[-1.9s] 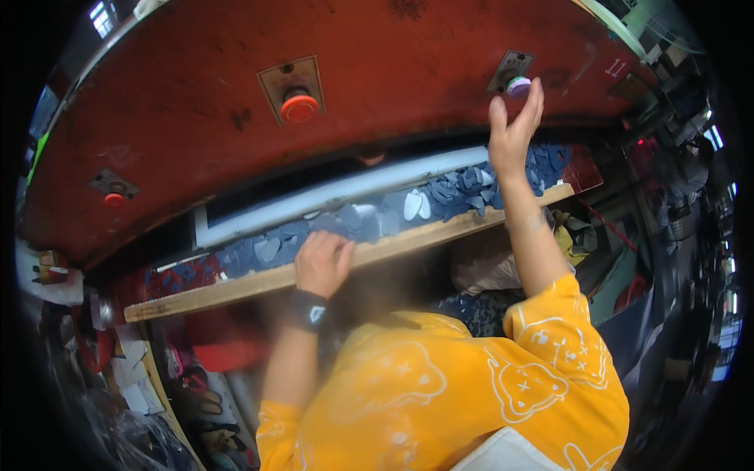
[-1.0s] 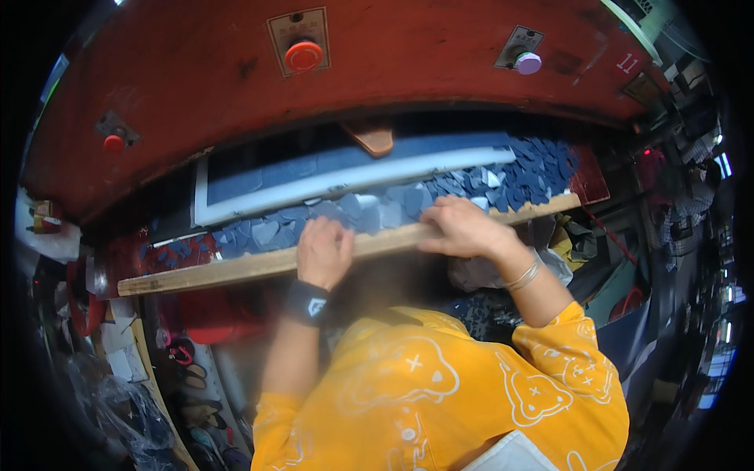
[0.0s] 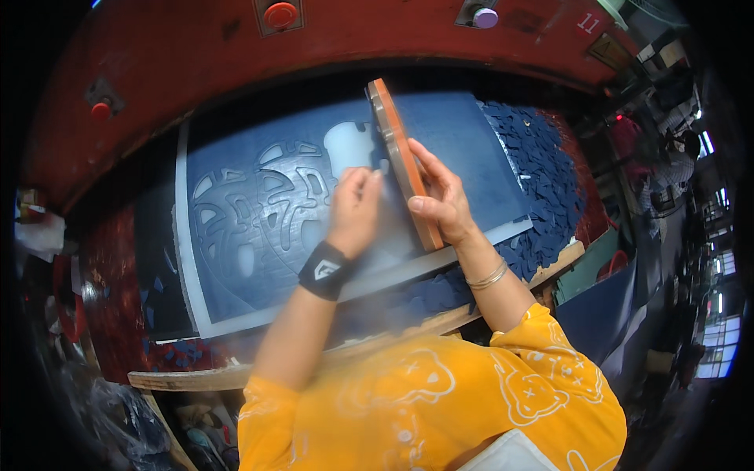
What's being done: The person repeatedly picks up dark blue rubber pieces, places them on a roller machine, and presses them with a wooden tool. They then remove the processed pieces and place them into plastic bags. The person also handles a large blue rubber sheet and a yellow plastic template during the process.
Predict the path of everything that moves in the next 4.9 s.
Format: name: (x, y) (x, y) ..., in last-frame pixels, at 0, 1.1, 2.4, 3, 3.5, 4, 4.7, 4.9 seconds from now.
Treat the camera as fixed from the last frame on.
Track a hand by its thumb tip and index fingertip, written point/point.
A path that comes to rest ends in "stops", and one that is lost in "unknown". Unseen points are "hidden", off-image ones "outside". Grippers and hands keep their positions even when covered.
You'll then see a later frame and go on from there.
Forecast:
orange cutting die: (403, 165) (442, 178) (470, 232) (470, 232) (470, 232) (441, 161) (517, 156) (543, 159)
sliding press table with wooden edge: (377, 341) (377, 341) (377, 301) (373, 289) (374, 300) (388, 335) stops
left hand: (376, 173)/(374, 183) (341, 213)/(333, 218) (381, 324)/(372, 330) (379, 322)/(365, 332) (383, 325)/(369, 335) (426, 290)/(425, 242) (432, 194)/(411, 165) (417, 240)/(419, 193)
right hand: (413, 204)/(408, 143) (412, 144)/(414, 120) (555, 150)/(602, 134) (462, 314)/(468, 296) (471, 316)/(472, 294) (425, 204)/(436, 156) (528, 162)/(495, 139) (560, 163)/(537, 137)

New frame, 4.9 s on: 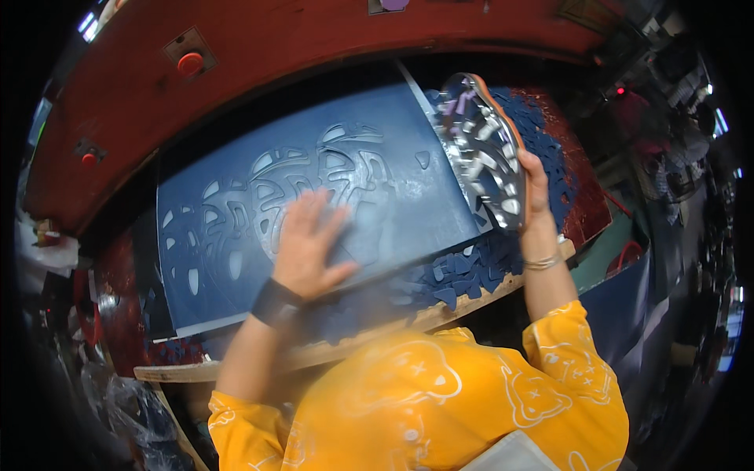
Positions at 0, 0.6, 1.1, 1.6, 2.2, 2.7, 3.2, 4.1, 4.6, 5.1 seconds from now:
orange cutting die: (483, 151) (479, 176) stops
large blue rubber sheet: (318, 206) (309, 211) (309, 211) (309, 211) (309, 211) (309, 211) (320, 214) (292, 223) (285, 230) (282, 229)
bunch of dark blue rubber cut-outs: hidden (379, 177) (365, 162) (349, 205) (334, 247) (259, 215) (180, 127) (187, 261) (68, 242) (172, 296)
left hand: (348, 257)/(339, 209) (331, 151)/(357, 161) (346, 122)/(364, 124) (367, 213)/(373, 170) (341, 303)/(357, 246) (261, 193)/(277, 165) (126, 105)/(146, 83) (191, 236)/(205, 206) (86, 220)/(93, 195) (214, 339)/(205, 293)
right hand: (519, 151)/(493, 120) (428, 227)/(423, 207) (417, 173)/(411, 148) (412, 180)/(403, 164) (371, 293)/(351, 290) (334, 317)/(338, 312) (324, 261)/(339, 260) (230, 327)/(254, 317) (252, 327)/(270, 326) (260, 333)/(253, 322)

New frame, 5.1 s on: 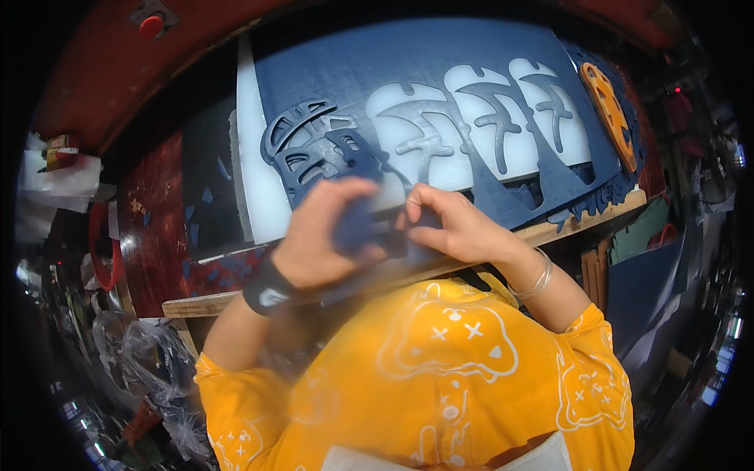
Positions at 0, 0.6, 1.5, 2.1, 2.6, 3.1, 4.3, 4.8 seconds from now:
orange cutting die: (608, 114) (608, 114) (608, 114) (608, 114) (612, 112) (655, 150) (517, 145) (302, 125)
large blue rubber sheet: (424, 135) (420, 131) (416, 124) (448, 135) (501, 129) (484, 138) (415, 139) (441, 141)
bunch of dark blue rubber cut-outs: (330, 171) (290, 154) (128, 179) (185, 216) stops
left hand: (359, 250)/(357, 183) (300, 163)/(305, 134) (149, 170)/(138, 147) (308, 245)/(279, 219) (450, 322)/(455, 288) (490, 308)/(490, 296) (309, 215)/(302, 185) (312, 206)/(300, 191)
right hand: (414, 243)/(409, 228) (307, 207)/(331, 202) (426, 238)/(415, 222) (603, 173)/(592, 149) (604, 153)/(618, 118) (674, 156)/(635, 122) (534, 190)/(513, 92) (303, 161)/(299, 104)

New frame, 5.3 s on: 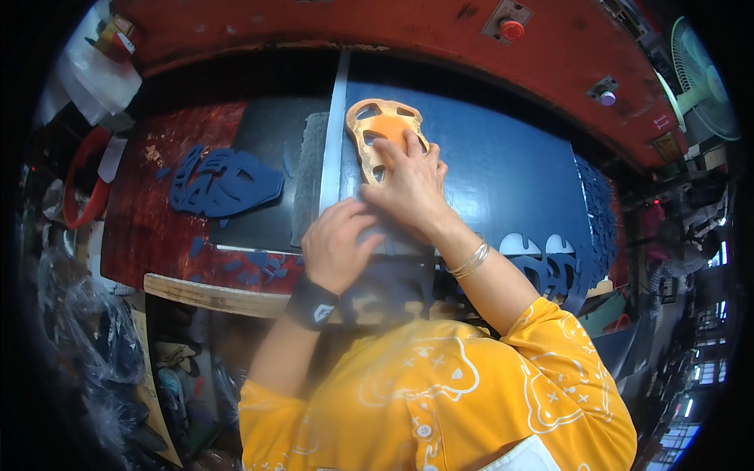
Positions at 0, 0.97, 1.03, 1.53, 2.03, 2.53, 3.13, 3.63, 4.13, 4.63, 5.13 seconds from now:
orange cutting die: (389, 151) (405, 206) (405, 206) (405, 206) (405, 206) (405, 206) (405, 320) (458, 309) (452, 246) stops
sliding press table with wooden edge: (406, 312) (422, 285) (422, 282) (425, 285) (429, 290) (421, 360) (416, 441) (416, 441) (427, 411) (436, 335) (434, 315)
left hand: (377, 237)/(369, 219) (422, 319)/(410, 306) (422, 316)/(409, 305) (419, 304)/(398, 298) (418, 301)/(395, 300) (411, 364)/(396, 357) (413, 393)/(374, 354) (397, 392)/(401, 370) (420, 405)/(419, 403) (427, 321)/(412, 327) (425, 298)/(411, 301)
right hand: (372, 191)/(383, 142) (630, 215)/(653, 216) (647, 215)/(667, 219) (553, 291)/(570, 274) (490, 318)/(506, 293) (450, 335)/(464, 281) (415, 397)/(423, 339) (448, 371)/(457, 338) (548, 297)/(576, 272) (619, 207)/(646, 213) (482, 324)/(495, 304)

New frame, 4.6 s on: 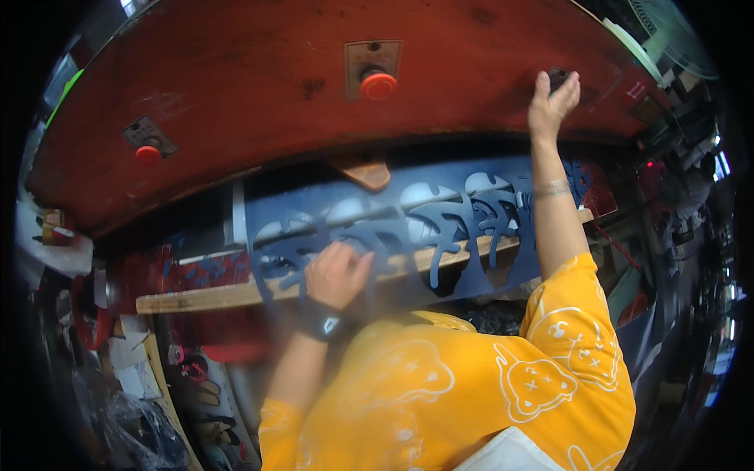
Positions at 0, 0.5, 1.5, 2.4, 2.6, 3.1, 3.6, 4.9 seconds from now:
orange cutting die: (364, 171) (364, 171) (342, 131) (384, 107) (387, 110) (401, 133) hidden (394, 116)
sliding press table with wooden edge: (383, 266) (375, 246) (376, 247) (376, 247) (376, 247) (399, 243) (396, 247) (404, 278)
left hand: (367, 252)/(352, 261) (361, 231)/(347, 237) (346, 148)/(308, 141) (368, 186)/(356, 156) (359, 182)/(350, 160) (395, 242)/(386, 237) (387, 243)/(375, 243) (415, 208)/(413, 184)
right hand: (535, 75)/(575, 75) (440, 248)/(442, 220) (344, 180)/(343, 137) (392, 149)/(384, 119) (401, 137)/(398, 107) (498, 43)/(540, 36) (469, 228)/(469, 205) (395, 150)/(394, 109)

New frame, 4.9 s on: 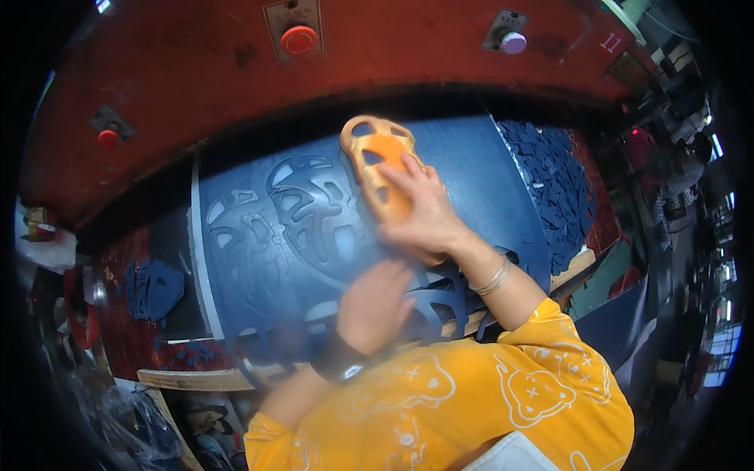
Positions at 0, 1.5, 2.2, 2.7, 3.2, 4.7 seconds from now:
orange cutting die: (389, 179) (456, 164) (464, 188) hidden hidden (501, 176)
sliding press table with wooden edge: (383, 350) (383, 350) (402, 333) (403, 311) (404, 313) (411, 353)
left hand: (407, 301)/(407, 274) (407, 270)/(412, 249) (368, 347)/(361, 346) (358, 341)/(348, 345) (357, 343)/(346, 342) (513, 223)/(499, 206)
right hand: (388, 227)/(389, 166) (454, 210)/(450, 163) (515, 216)/(532, 188) (572, 202)/(625, 182) (531, 283)/(539, 268) (525, 192)/(498, 155)

